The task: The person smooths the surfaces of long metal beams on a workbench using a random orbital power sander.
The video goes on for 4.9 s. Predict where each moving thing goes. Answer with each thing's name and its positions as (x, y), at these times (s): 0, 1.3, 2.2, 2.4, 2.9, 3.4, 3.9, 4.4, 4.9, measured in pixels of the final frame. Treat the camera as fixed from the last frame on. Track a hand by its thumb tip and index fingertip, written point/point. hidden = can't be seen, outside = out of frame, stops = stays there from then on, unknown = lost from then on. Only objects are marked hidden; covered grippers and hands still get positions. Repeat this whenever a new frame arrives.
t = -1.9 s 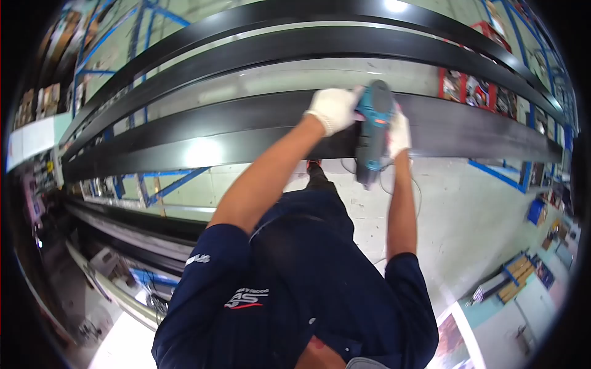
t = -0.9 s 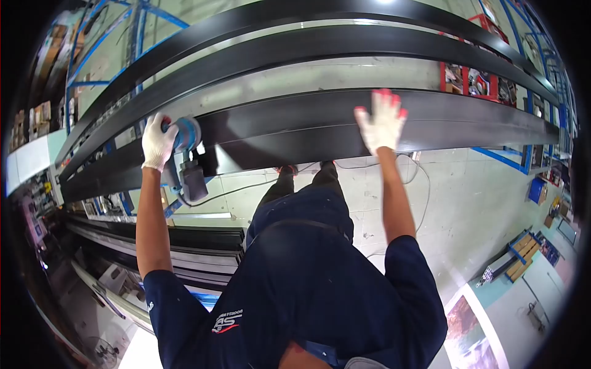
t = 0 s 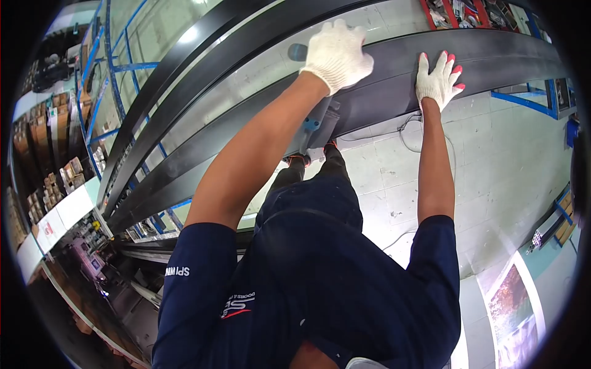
teal and gray orbital sander: (320, 103) (245, 154) (209, 161) (180, 177) (171, 183) (253, 158) (290, 119) (188, 168) (164, 192)
left hand: (363, 55)/(356, 44) (252, 106)/(246, 108) (195, 125)/(194, 125) (157, 158)/(157, 159) (152, 164)/(153, 167) (260, 95)/(253, 87) (315, 75)/(314, 66) (169, 146)/(165, 140) (144, 179)/(144, 179)
right hand: (423, 56)/(448, 53) (428, 56)/(450, 53) (430, 54)/(451, 51) (432, 61)/(454, 64) (429, 66)/(452, 74) (424, 70)/(445, 75) (423, 71)/(444, 75) (425, 70)/(446, 74) (429, 69)/(448, 74)

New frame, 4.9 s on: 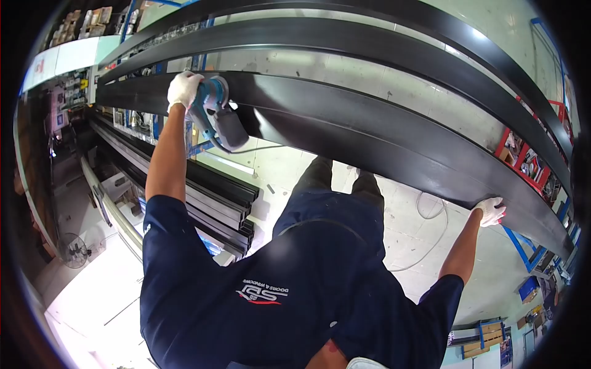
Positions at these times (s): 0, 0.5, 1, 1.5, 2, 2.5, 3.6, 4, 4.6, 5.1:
teal and gray orbital sander: (213, 108) (355, 153) (468, 180) (395, 162) (232, 107) (320, 134) (368, 133) (251, 104) (245, 120) (399, 182)
left hand: (201, 77)/(198, 77) (384, 117)/(375, 104) (501, 178)/(500, 168) (431, 140)/(433, 126) (222, 69)/(217, 68) (357, 97)/(343, 84) (400, 101)/(403, 88) (245, 63)/(242, 61) (243, 82)/(234, 83) (439, 155)/(437, 140)

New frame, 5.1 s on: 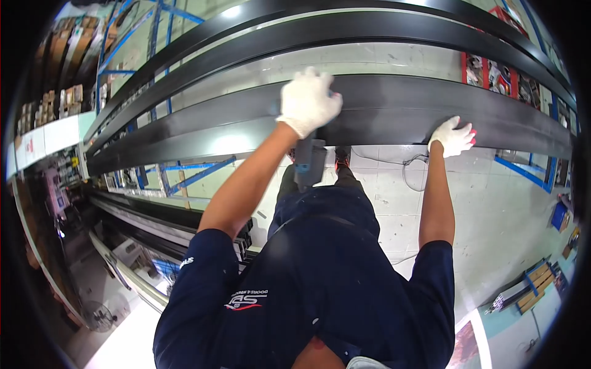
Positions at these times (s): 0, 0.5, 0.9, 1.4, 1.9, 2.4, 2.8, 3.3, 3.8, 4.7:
teal and gray orbital sander: (308, 138) (335, 150) (227, 148) (169, 145) (214, 126) (329, 118) (386, 114) (296, 121) (232, 126) (371, 112)
left hand: (335, 95)/(328, 84) (378, 140)/(384, 126) (232, 126)/(227, 112) (153, 122)/(151, 124) (206, 94)/(200, 96) (354, 74)/(342, 70) (416, 83)/(402, 76) (309, 82)/(297, 77) (220, 90)/(218, 91) (248, 73)/(287, 57)
right hand: (457, 116)/(470, 125) (456, 116)/(470, 125) (458, 116)/(471, 124) (458, 116)/(472, 126) (454, 116)/(468, 126) (450, 115)/(465, 124) (449, 114)/(465, 123) (450, 114)/(465, 124) (450, 114)/(464, 123) (357, 97)/(372, 57)

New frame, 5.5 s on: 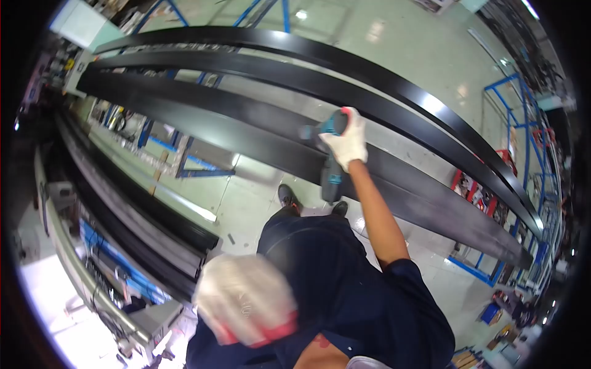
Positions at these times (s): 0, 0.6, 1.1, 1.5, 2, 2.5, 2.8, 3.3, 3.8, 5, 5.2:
teal and gray orbital sander: (332, 150) (261, 133) (267, 137) (319, 156) (417, 204) (449, 217) (415, 200) (269, 144) (219, 131) (441, 224) (429, 218)
left hand: (226, 343)/(260, 341) (83, 334)/(93, 345) (108, 325)/(113, 325) outside outside outside outside (48, 254)/(32, 230) unknown
right hand: (325, 136)/(343, 111) (251, 117)/(264, 88) (255, 121)/(268, 92) (310, 140)/(328, 111) (418, 192)/(435, 169) (456, 198)/(471, 189) (417, 176)/(435, 165) (253, 121)/(269, 99) (198, 117)/(206, 92) (456, 205)/(470, 207) (443, 200)/(458, 202)

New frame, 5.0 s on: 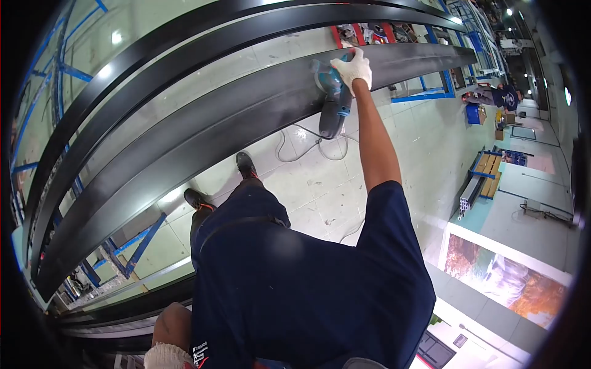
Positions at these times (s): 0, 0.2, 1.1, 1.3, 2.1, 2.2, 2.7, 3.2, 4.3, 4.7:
teal and gray orbital sander: (335, 92) (312, 101) (94, 219) (101, 229) (307, 100) (308, 97) (158, 173) (91, 235) (109, 224) (104, 230)
right hand: (331, 63)/(352, 51) (308, 73)/(330, 58) (76, 223)/(67, 201) (88, 233)/(77, 212) (291, 72)/(306, 52) (293, 70)/(308, 50) (137, 169)/(134, 140) (81, 239)/(79, 233) (107, 228)/(98, 209) (98, 238)/(88, 219)

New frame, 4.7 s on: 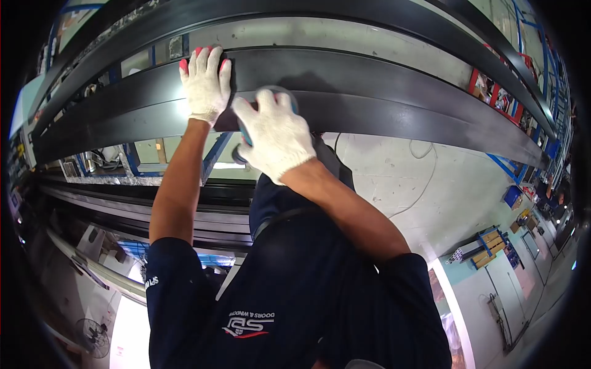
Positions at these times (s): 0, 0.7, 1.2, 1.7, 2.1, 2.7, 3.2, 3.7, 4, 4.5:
teal and gray orbital sander: (274, 140) (303, 115) (247, 149) (342, 152) (199, 143) (368, 159) (224, 127) (287, 135) (381, 157) (219, 144)
left hand: (230, 64)/(220, 48) (232, 53)/(223, 46) (169, 84)/(164, 66) (173, 89)/(163, 71) (152, 121)/(166, 94) (415, 149)/(407, 138) (208, 104)/(214, 91) (315, 107)/(318, 93) (428, 151)/(421, 140) (180, 126)/(184, 111)
right hand: (246, 144)/(242, 107) (296, 118)/(309, 84) (227, 146)/(232, 111) (342, 125)/(369, 100) (168, 136)/(169, 114) (373, 133)/(388, 109) (198, 116)/(200, 100) (288, 114)/(297, 103) (385, 131)/(398, 108) (181, 139)/(182, 125)

